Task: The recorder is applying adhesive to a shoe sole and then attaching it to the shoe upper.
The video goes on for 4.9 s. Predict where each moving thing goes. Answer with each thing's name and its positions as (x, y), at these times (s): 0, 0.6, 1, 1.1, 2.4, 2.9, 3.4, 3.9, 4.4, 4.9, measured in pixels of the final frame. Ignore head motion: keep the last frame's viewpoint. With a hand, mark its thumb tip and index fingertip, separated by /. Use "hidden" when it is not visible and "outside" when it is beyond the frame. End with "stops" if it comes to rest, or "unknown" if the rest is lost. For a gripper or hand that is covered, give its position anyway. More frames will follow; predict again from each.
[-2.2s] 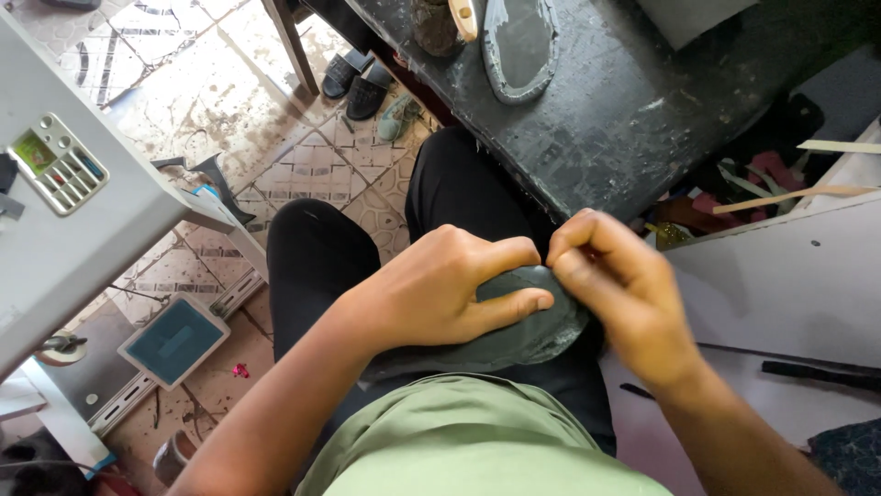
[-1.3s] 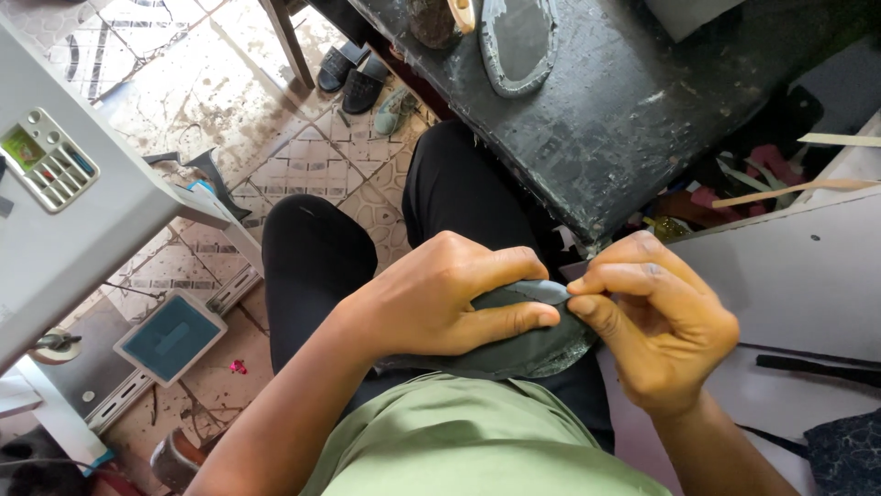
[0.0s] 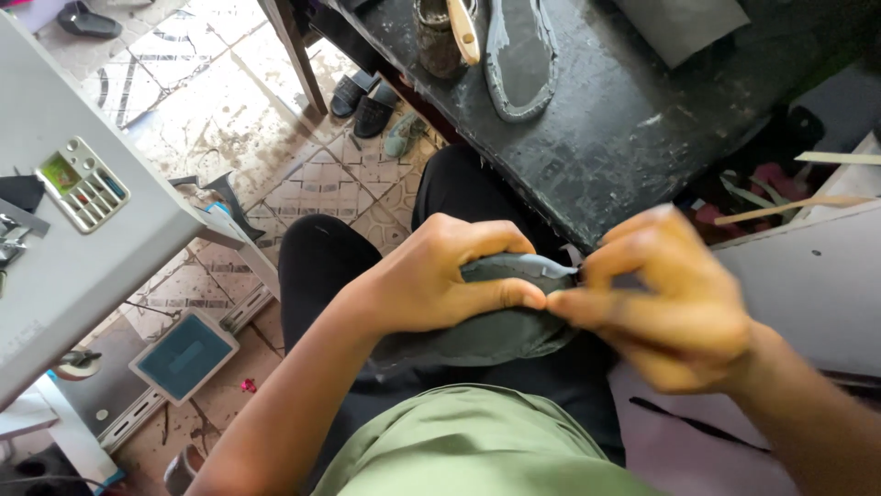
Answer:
dark shoe sole with grey leather edging: (489, 322) (494, 323) (497, 329) (494, 326) (486, 315) (492, 312) (496, 318) (496, 310) (492, 342) (496, 347)
left hand: (537, 305)/(528, 268) (551, 311)/(529, 267) (545, 324)/(527, 271) (545, 321)/(526, 266) (532, 279)/(514, 247) (531, 278)/(509, 248) (532, 289)/(526, 253) (530, 274)/(521, 242) (537, 321)/(527, 282) (539, 324)/(527, 290)
right hand: (592, 315)/(570, 284) (562, 268)/(562, 277) (553, 297)/(557, 277) (564, 286)/(556, 266) (551, 270)/(558, 248) (578, 256)/(584, 251) (584, 247)/(583, 259) (619, 261)/(578, 271) (571, 290)/(569, 269) (585, 308)/(572, 276)

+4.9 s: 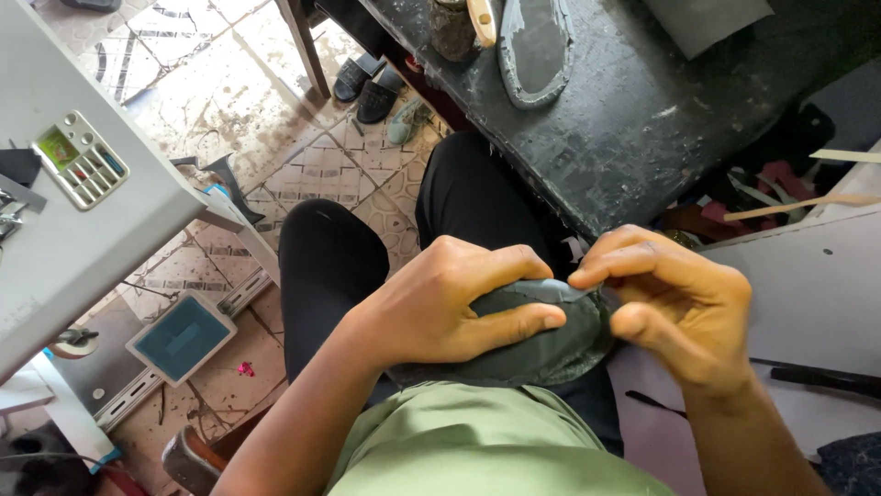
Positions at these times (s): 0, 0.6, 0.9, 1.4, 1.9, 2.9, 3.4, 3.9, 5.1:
dark shoe sole with grey leather edging: (509, 347) (506, 345) (501, 346) (499, 347) (497, 322) (495, 331) (491, 335) (498, 329) (493, 353)
left hand: (555, 326)/(542, 290) (552, 325)/(542, 291) (552, 326)/(544, 296) (550, 326)/(543, 295) (536, 296)/(527, 266) (541, 307)/(525, 274) (543, 316)/(535, 270) (547, 309)/(534, 269) (549, 340)/(547, 305)
right hand: (601, 310)/(589, 277) (580, 308)/(592, 285) (579, 306)/(592, 288) (599, 331)/(578, 301) (643, 292)/(633, 282) (574, 304)/(570, 265) (570, 255)/(578, 254) (579, 286)/(568, 259) (577, 309)/(577, 311)

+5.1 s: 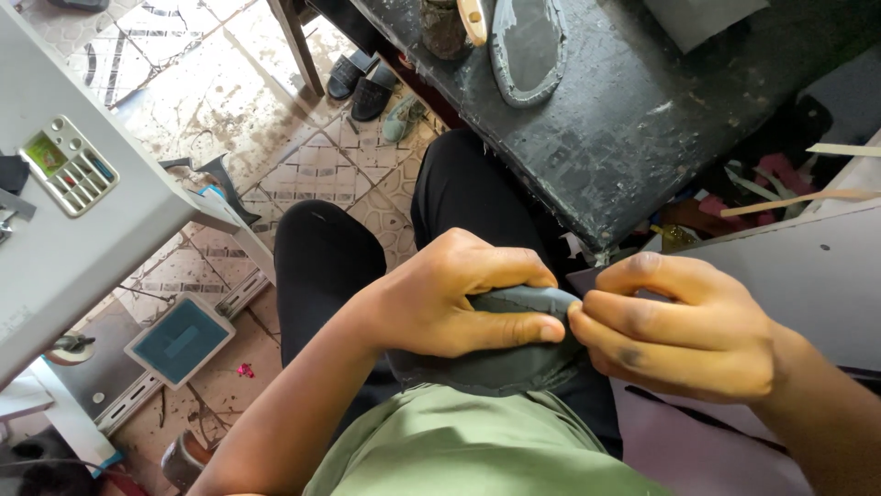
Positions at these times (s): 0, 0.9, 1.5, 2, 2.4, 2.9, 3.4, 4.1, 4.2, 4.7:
dark shoe sole with grey leather edging: (496, 353) (495, 328) (491, 337) (486, 340) (480, 341) (488, 323) (488, 318) (499, 320) (503, 321) (497, 331)
left hand: (553, 339)/(550, 304) (544, 283)/(531, 266) (543, 305)/(526, 286) (541, 304)/(534, 292) (539, 305)/(535, 294) (532, 264)/(528, 264) (521, 242)/(517, 248) (546, 289)/(526, 260) (551, 308)/(528, 265) (550, 321)/(519, 283)
right hand: (580, 308)/(580, 310) (571, 279)/(574, 252) (558, 293)/(581, 276) (571, 311)/(564, 288) (579, 341)/(554, 305) (591, 304)/(601, 262) (539, 290)/(532, 265) (579, 276)/(572, 236) (579, 283)/(568, 247) (568, 285)/(583, 260)

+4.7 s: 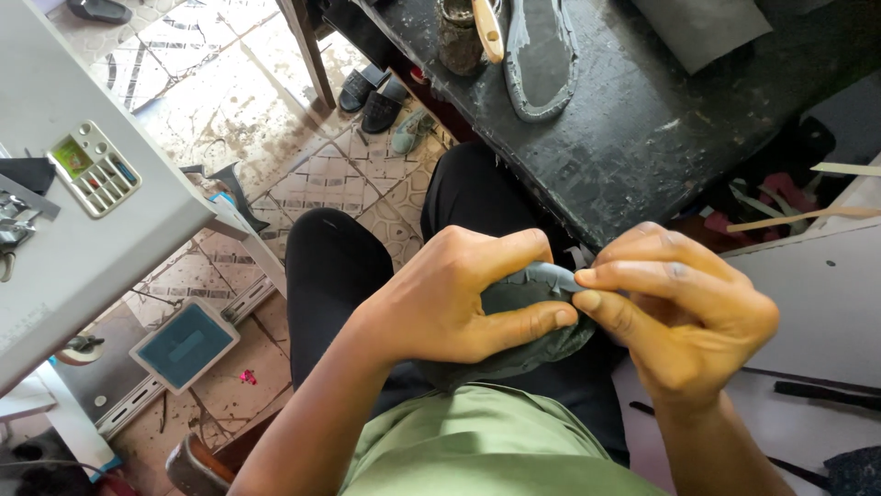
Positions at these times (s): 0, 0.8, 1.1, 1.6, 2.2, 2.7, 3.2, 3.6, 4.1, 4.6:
left hand: (565, 324)/(533, 287) (570, 327)/(551, 293) (569, 324)/(558, 284) (567, 315)/(552, 272) (563, 309)/(555, 270) (565, 303)/(545, 260) (562, 314)/(545, 276) (565, 327)/(551, 289) (565, 323)/(542, 282) (566, 328)/(559, 294)
right hand: (581, 289)/(596, 265) (601, 298)/(591, 280) (599, 328)/(588, 290) (677, 345)/(632, 282) (558, 325)/(569, 290) (587, 282)/(593, 250) (591, 269)/(590, 256) (599, 301)/(586, 273) (590, 302)/(596, 282) (578, 301)/(601, 282)

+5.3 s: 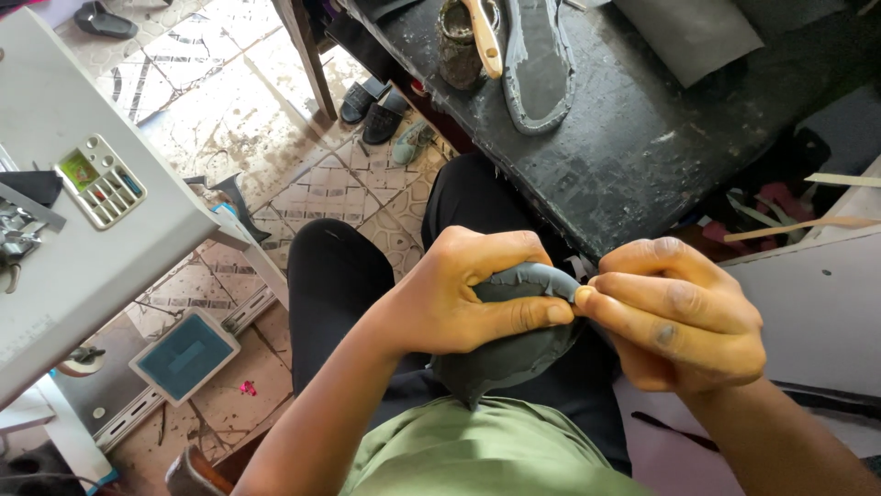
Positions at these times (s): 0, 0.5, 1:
right hand: (592, 296)/(590, 291) (598, 302)/(591, 293) (590, 318)/(576, 296)

